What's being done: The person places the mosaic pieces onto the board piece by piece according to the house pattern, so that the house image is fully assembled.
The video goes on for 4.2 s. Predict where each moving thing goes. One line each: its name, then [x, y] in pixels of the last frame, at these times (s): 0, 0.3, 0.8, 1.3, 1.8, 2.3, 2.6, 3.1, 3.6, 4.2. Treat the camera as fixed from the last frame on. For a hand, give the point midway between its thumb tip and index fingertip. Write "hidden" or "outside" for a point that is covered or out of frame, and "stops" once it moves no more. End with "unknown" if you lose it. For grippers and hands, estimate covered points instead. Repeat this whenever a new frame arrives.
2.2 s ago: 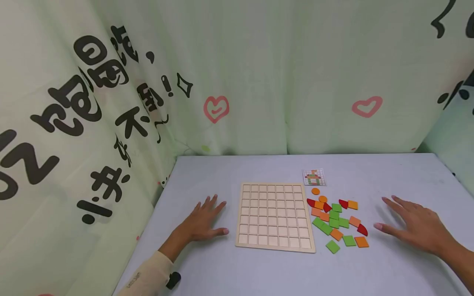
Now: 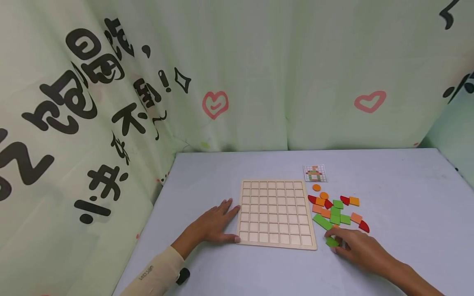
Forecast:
green square tile: [333, 243] [330, 240] [316, 234] [300, 232] [289, 231] [280, 229] [273, 230] [260, 234] [255, 236] [254, 236]
right hand: [331, 244] [329, 241] [317, 233] [303, 232] [293, 230] [284, 228] [279, 229] [267, 233] [261, 235] [260, 235]

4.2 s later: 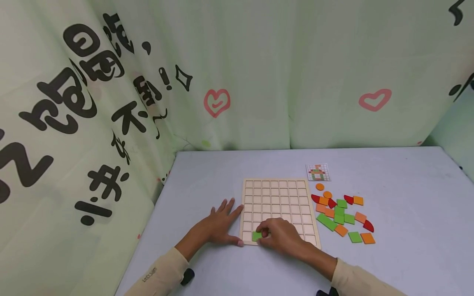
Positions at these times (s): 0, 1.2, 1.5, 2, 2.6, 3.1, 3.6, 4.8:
green square tile: [323, 219] [323, 219] [323, 219] [322, 218] [321, 217] [323, 217] [322, 214] [306, 214]
right hand: [263, 235] [265, 234] [275, 228] [304, 213] [322, 215] [322, 217] [321, 213] [309, 213]

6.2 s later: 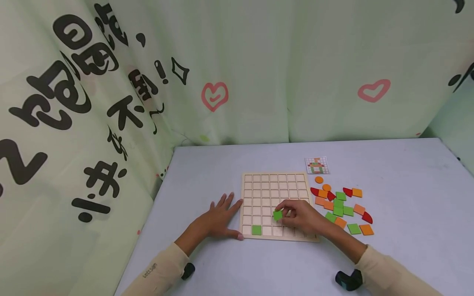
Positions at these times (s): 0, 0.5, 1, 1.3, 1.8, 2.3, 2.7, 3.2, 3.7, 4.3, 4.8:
green square tile: [278, 215] [267, 217] [260, 219] stops
right hand: [282, 215] [273, 217] [266, 218] [263, 219] [262, 219] [263, 219] [263, 219] [263, 219] [263, 218] [273, 217] [308, 211]

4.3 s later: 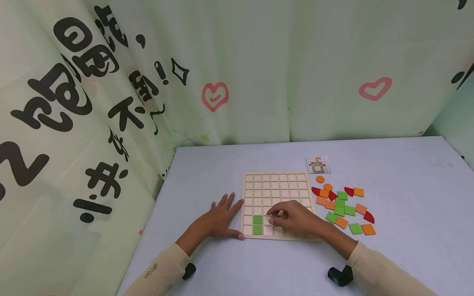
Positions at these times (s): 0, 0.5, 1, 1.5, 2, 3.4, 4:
green square tile: [332, 217] [332, 217] [332, 217] [333, 215] [332, 215] [322, 211] [306, 209]
right hand: [274, 217] [309, 211] [326, 212] [328, 214] [327, 216] [323, 211] [309, 209]

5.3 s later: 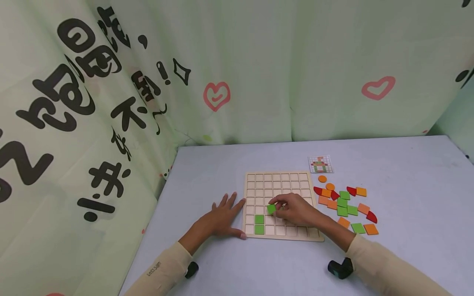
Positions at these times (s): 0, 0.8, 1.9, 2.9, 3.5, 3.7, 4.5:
green square tile: [272, 210] [261, 210] stops
right hand: [276, 208] [267, 210] [265, 209] [264, 209] [280, 214] [294, 213] [339, 217]

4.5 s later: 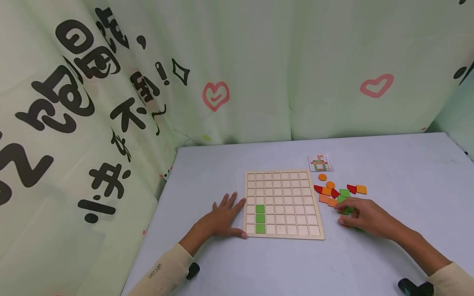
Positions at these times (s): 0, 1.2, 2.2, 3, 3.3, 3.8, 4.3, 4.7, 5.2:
orange square tile: [341, 222] [343, 220] [323, 221] [303, 223] [299, 223] [290, 227] [280, 228] [277, 227] [272, 228]
right hand: [339, 215] [342, 218] [324, 220] [308, 221] [303, 222] [295, 226] [288, 226] [283, 227] [279, 228]

